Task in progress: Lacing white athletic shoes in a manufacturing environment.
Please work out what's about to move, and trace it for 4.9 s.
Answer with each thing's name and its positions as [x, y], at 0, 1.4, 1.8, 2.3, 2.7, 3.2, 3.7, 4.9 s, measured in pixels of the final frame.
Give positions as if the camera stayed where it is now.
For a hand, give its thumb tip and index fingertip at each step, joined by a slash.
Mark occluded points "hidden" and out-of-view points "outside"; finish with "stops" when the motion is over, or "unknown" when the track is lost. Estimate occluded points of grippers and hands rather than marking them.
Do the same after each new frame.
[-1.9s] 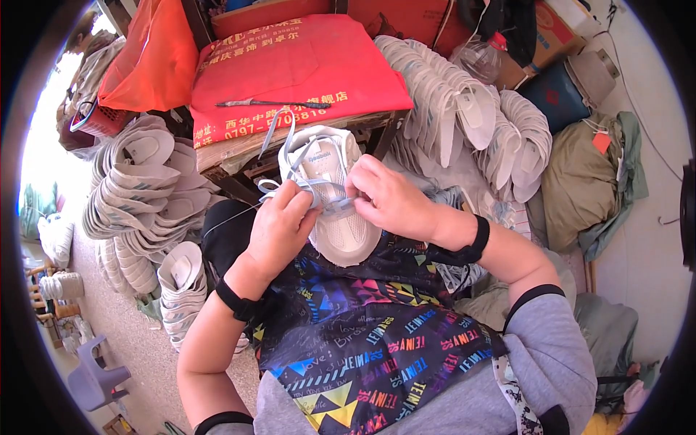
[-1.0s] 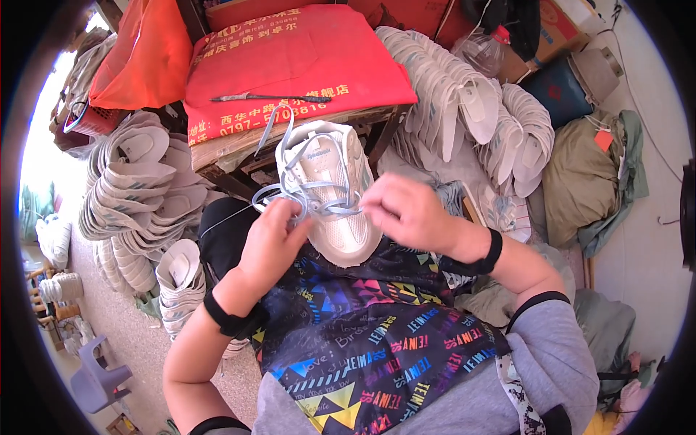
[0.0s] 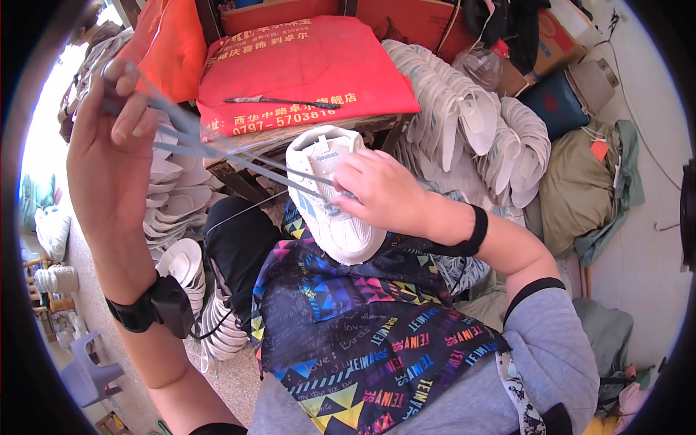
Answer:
light blue shoelace: [285, 179] [237, 170] [336, 199] [341, 194] [335, 199] stops
left hand: [100, 83]/[126, 64] [79, 154]/[87, 130] [109, 253]/[106, 248] [114, 230]/[118, 221] [293, 192]/[296, 194] [275, 193]/[285, 202] [307, 205]/[308, 213] [311, 206]/[306, 198]
right hand: [343, 202]/[344, 185] [299, 195]/[290, 183] [506, 99]/[502, 88] [549, 115]/[546, 113] [367, 175]/[364, 174] [353, 181]/[353, 177] [361, 186]/[367, 184] [357, 192]/[360, 183]

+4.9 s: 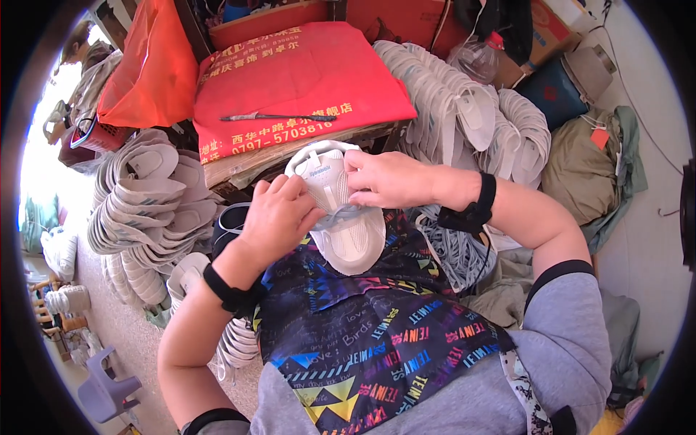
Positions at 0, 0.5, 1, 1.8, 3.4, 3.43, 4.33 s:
light blue shoelace: [338, 214] [331, 209] [382, 190] [328, 204] [335, 203] stops
left hand: [314, 218]/[308, 211] [290, 125]/[297, 134] [364, 207]/[372, 222] [311, 223]/[311, 212] unknown
right hand: [357, 202]/[360, 192] [324, 159]/[323, 178] unknown

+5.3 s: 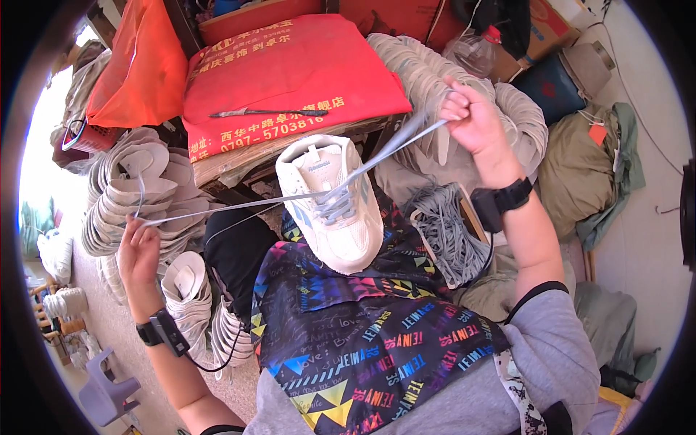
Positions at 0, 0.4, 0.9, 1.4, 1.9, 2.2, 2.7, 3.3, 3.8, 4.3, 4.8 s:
light blue shoelace: [329, 199] [329, 203] [330, 203] [328, 204] [332, 206] [331, 208] [329, 211] [312, 211] [316, 210] [312, 212] [325, 210]
left hand: [127, 221]/[128, 218] [93, 300]/[91, 293] [256, 193]/[258, 185] [299, 211]/[302, 219] [301, 203]/[298, 194] [294, 209]/[296, 198] [302, 196]/[305, 202] [267, 195]/[281, 188] [274, 201]/[283, 194] [274, 202]/[283, 195] [299, 201]/[293, 200]
right hand: [456, 86]/[445, 79] [545, 106]/[543, 100] [371, 162]/[369, 162] [357, 185]/[361, 179] [353, 185]/[344, 176] [357, 185]/[350, 175] [332, 195]/[337, 191] [334, 190]/[335, 182] [334, 186]/[327, 170] [325, 189]/[315, 171] [289, 157]/[287, 145]

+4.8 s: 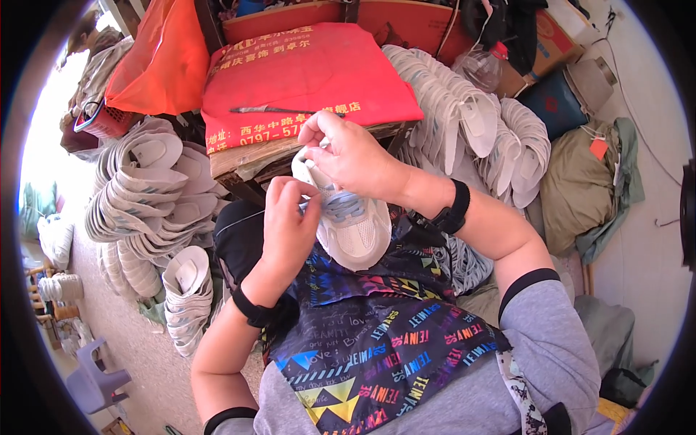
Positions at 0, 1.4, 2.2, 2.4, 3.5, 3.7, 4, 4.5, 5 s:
left hand: [315, 196]/[310, 194] [327, 188]/[324, 182] [264, 204]/[258, 198] [312, 231]/[307, 221] [318, 203]/[311, 201] [313, 195]/[301, 184] [309, 201]/[302, 200] [209, 189]/[202, 187] [159, 191]/[159, 187]
right hand: [310, 152]/[309, 141] [351, 196]/[355, 188] [448, 124]/[451, 118] [365, 175]/[361, 164] [428, 130]/[435, 126] [378, 188]/[379, 177] [372, 193]/[370, 185] [372, 198]/[374, 196] [365, 178]/[359, 174]

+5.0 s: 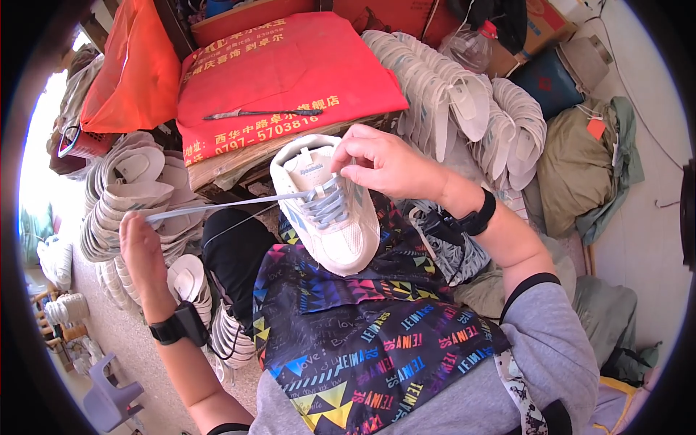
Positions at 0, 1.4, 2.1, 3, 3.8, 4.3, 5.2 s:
left hand: [144, 210]/[143, 206] [303, 194]/[294, 201] [175, 205]/[180, 207] [127, 274]/[127, 262] [281, 198]/[292, 206] [295, 204]/[300, 224] [291, 200]/[283, 205]
right hand: [347, 179]/[340, 175] [336, 187]/[340, 178] [359, 171]/[361, 164] [361, 187]/[364, 180] [386, 182]/[382, 180] [488, 169]/[483, 168] [355, 174]/[357, 174]

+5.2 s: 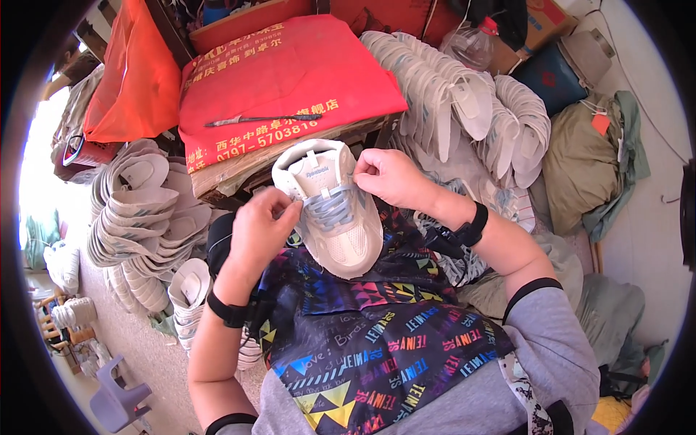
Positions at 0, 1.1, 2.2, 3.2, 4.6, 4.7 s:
left hand: [293, 205]/[286, 210] [289, 150]/[305, 159] [259, 181]/[260, 178] [153, 210]/[151, 195] [292, 203]/[293, 212] [294, 202]/[295, 211]
right hand: [356, 178]/[359, 177] [355, 176]/[354, 166] [318, 132]/[309, 136] [493, 65]/[484, 63] [346, 174]/[354, 176] [343, 177]/[353, 175]

